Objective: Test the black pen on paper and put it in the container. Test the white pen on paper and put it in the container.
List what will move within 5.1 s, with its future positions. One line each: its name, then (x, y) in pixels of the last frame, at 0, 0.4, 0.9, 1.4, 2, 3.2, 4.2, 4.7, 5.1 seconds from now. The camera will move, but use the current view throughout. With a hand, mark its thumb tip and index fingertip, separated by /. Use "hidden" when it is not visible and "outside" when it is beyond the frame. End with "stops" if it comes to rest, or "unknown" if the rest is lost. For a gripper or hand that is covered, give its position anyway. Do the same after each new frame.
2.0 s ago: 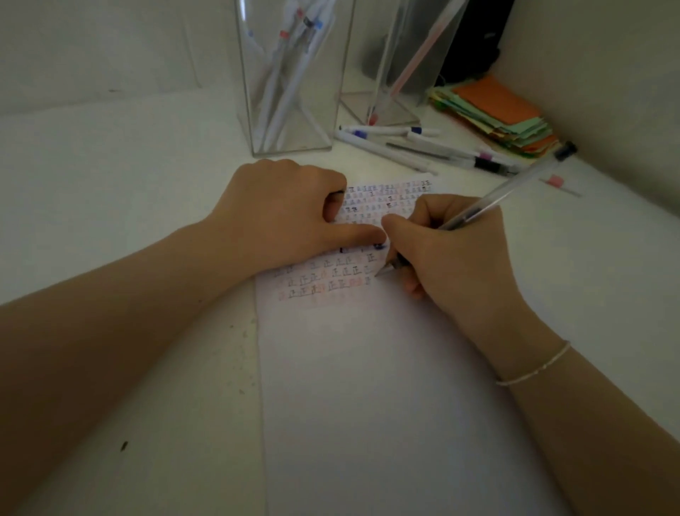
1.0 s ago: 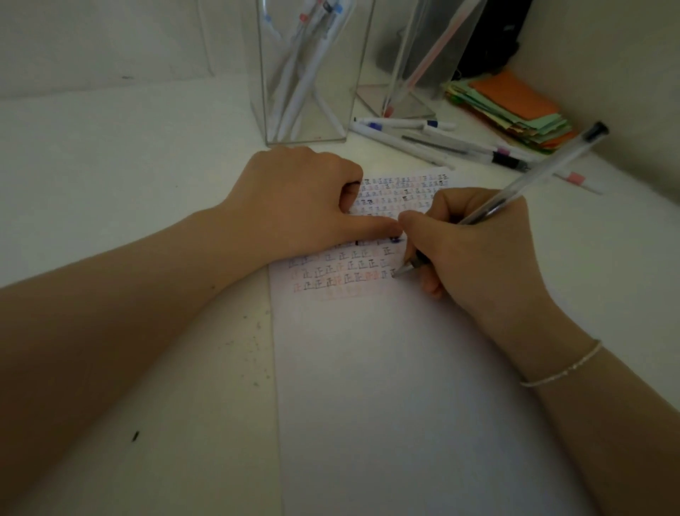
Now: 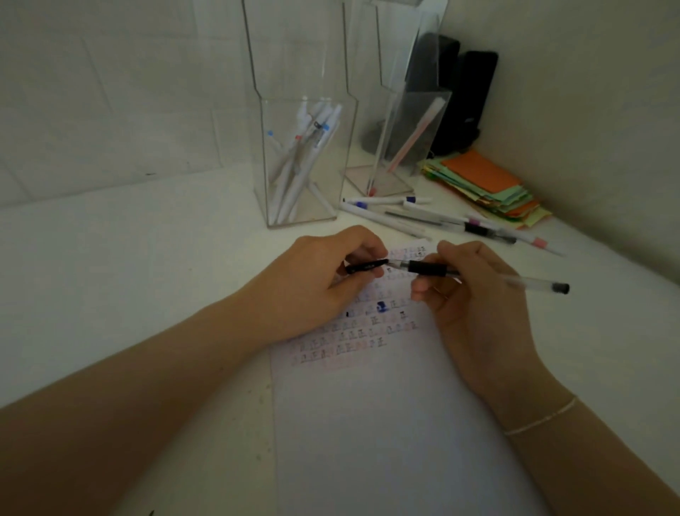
clear pen with black grip and black end: (476, 277) (447, 281) (425, 268) (403, 268) (464, 51) hidden hidden hidden hidden
white retractable pen: (385, 221) (385, 221) (385, 221) (385, 221) (385, 221) (373, 214) (398, 206) (417, 190) (502, 235)
left hand: (378, 272)/(387, 255) (385, 280)/(390, 266) (364, 254)/(365, 266) (374, 247)/(372, 258) (340, 218)/(335, 193) (341, 246)/(340, 234) (398, 224)/(403, 246) (390, 224)/(413, 248) (371, 256)/(372, 261)
right hand: (436, 243)/(442, 261) (410, 253)/(405, 265) (437, 239)/(445, 252) (392, 260)/(399, 265) (462, 41)/outside (379, 206)/(389, 204) (453, 107)/(435, 128) (446, 95)/(428, 140) (430, 220)/(424, 230)

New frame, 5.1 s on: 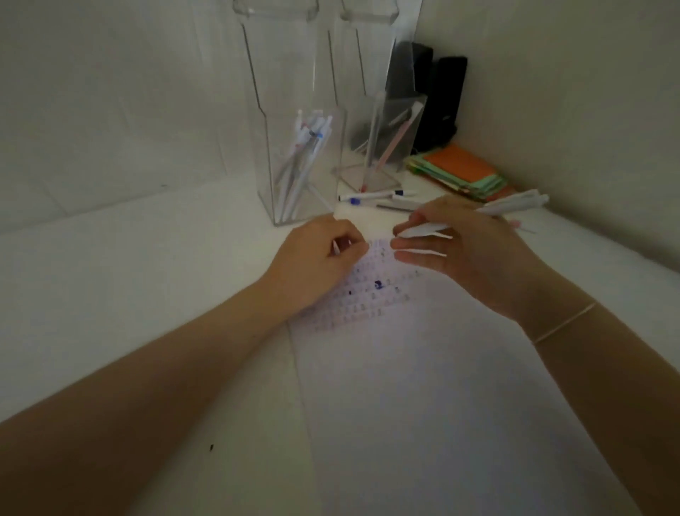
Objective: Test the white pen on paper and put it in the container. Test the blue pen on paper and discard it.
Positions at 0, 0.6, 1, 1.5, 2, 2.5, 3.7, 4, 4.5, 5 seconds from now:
white retractable pen: (473, 216) (454, 249) (452, 248) (448, 248) (481, 253) (444, 220) (296, 143) hidden hidden hidden
white pen with blue band: (378, 195) (378, 195) (378, 195) (378, 195) (378, 195) (378, 195) (378, 195) (378, 195) (374, 198) (391, 177)
left hand: (366, 243)/(368, 247) (384, 274)/(367, 261) (385, 275)/(367, 260) (384, 276)/(366, 259) (393, 257)/(379, 265) (402, 270)/(387, 282) (338, 239)/(336, 236) (338, 242)/(336, 238) (337, 241)/(336, 238) (369, 202)/(361, 194)
right hand: (413, 208)/(409, 217) (394, 264)/(407, 281) (392, 264)/(407, 279) (390, 266)/(403, 284) (408, 235)/(434, 260) (433, 221)/(485, 165) (273, 79)/(273, 90) (405, 41)/(411, 58) (369, 190)/(361, 186) (371, 169)/(383, 178)

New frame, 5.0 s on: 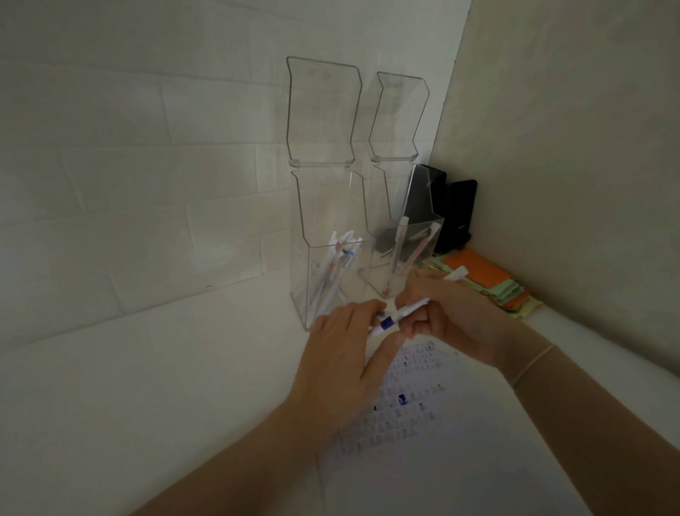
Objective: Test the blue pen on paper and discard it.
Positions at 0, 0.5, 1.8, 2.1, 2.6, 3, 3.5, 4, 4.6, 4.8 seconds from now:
white pen with blue band: (418, 305) (437, 324) (473, 373) (473, 373) (471, 376) (489, 379) (465, 379) (637, 396) outside outside
left hand: (398, 330)/(388, 314) (408, 347)/(419, 356) (413, 396)/(379, 369) (412, 395)/(379, 369) (373, 359)/(386, 357) (412, 381)/(405, 366) (412, 383)/(412, 366) (554, 417)/(546, 410) outside outside
right hand: (399, 293)/(411, 308) (394, 318)/(413, 340) (425, 379)/(441, 402) (426, 378)/(442, 400) (426, 379)/(438, 403) (457, 348)/(454, 360) (435, 353)/(437, 371) (572, 354)/(588, 393) outside outside

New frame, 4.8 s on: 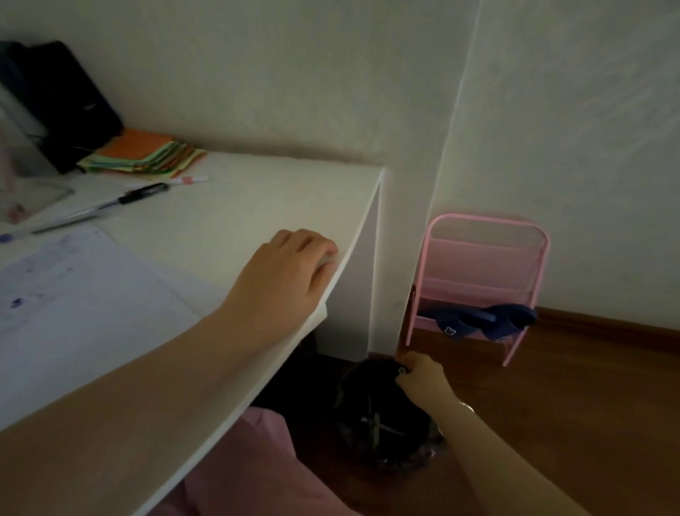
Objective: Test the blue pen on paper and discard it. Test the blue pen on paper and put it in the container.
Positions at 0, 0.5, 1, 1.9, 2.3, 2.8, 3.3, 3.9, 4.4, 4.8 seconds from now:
clear pen with blue end: (55, 227) (55, 227) (55, 227) outside outside outside (48, 215) (87, 235) (83, 233) (77, 232)
left hand: (332, 261)/(328, 256) (310, 235)/(316, 225) (12, 299)/(23, 292) outside outside outside outside (2, 291)/outside stops
right hand: (402, 375)/(398, 364) (403, 162)/(389, 152) (53, 185)/(28, 183) outside outside outside outside (34, 271)/(59, 284) (36, 269)/(61, 280) (32, 267)/(62, 277)

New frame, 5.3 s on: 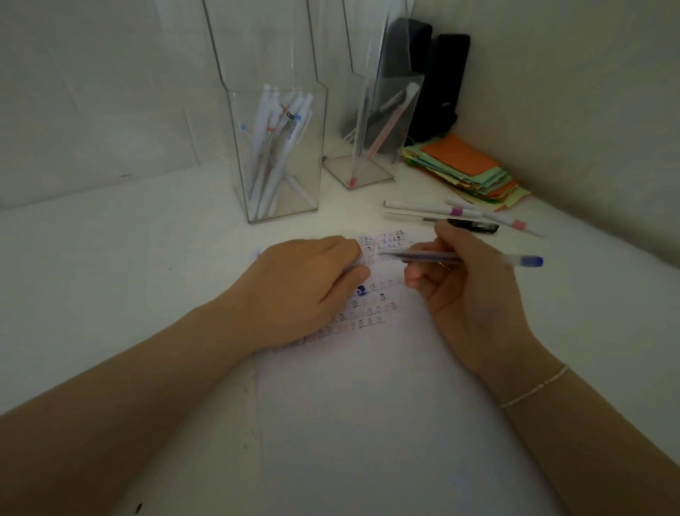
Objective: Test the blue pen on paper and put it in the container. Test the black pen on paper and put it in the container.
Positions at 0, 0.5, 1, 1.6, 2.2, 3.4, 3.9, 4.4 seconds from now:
clear pen with blue end: (457, 257) (441, 263) (417, 252) (385, 265) (322, 148) (383, 94) (362, 122) (362, 122)
clear pen with black grip: (442, 221) (442, 221) (442, 221) (442, 221) (442, 221) (442, 221) (429, 187) (411, 140)
left hand: (367, 266)/(343, 278) (372, 279)/(356, 280) (370, 258)/(359, 276) (351, 228)/(342, 275) (322, 94)/(301, 76) (266, 146)/(257, 70) (270, 161)/(259, 74) (339, 181)/(345, 167)
right hand: (431, 223)/(423, 238) (416, 230)/(417, 255) (442, 213)/(428, 231) (373, 247)/(374, 264) (295, 146)/(294, 100) (398, 43)/(393, 55) (423, 211)/(419, 211) (418, 115)/(430, 120)

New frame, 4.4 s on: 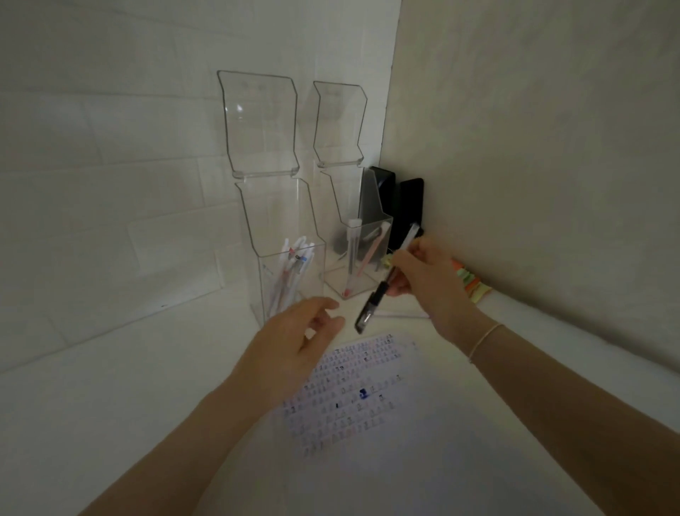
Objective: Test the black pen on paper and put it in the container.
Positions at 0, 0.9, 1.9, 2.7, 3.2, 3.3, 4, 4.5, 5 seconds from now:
clear pen with black grip: (388, 279) (396, 281) (442, 356) (442, 356) (450, 353) (449, 357) (436, 360) (417, 367) (400, 353)
left hand: (341, 318)/(344, 300) (341, 314)/(315, 334) (357, 387)/(361, 344) (358, 388)/(360, 345) (322, 354)/(330, 335) (315, 353)/(320, 338) (354, 365)/(358, 351) (368, 368)/(377, 364) (344, 339)/(366, 349)
right hand: (391, 256)/(400, 262) (363, 274)/(356, 282) (392, 365)/(405, 385) (391, 363)/(403, 387) (395, 350)/(409, 379) (395, 341)/(402, 368) (412, 332)/(411, 352) (396, 348)/(394, 361) (399, 333)/(371, 341)

